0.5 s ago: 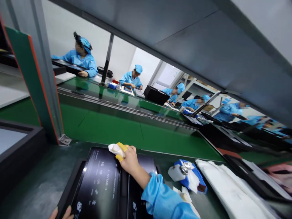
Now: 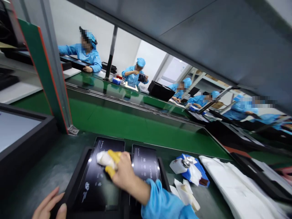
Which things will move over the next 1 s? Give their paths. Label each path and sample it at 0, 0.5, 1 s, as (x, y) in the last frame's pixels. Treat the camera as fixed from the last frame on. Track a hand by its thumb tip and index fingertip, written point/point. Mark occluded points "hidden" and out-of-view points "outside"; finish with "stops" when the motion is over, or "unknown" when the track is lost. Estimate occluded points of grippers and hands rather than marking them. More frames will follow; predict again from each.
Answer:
white wiping cloth: (105, 159) (86, 174) (105, 160)
right hand: (107, 167)/(107, 153) (93, 180)/(89, 169) (102, 177)/(102, 162)

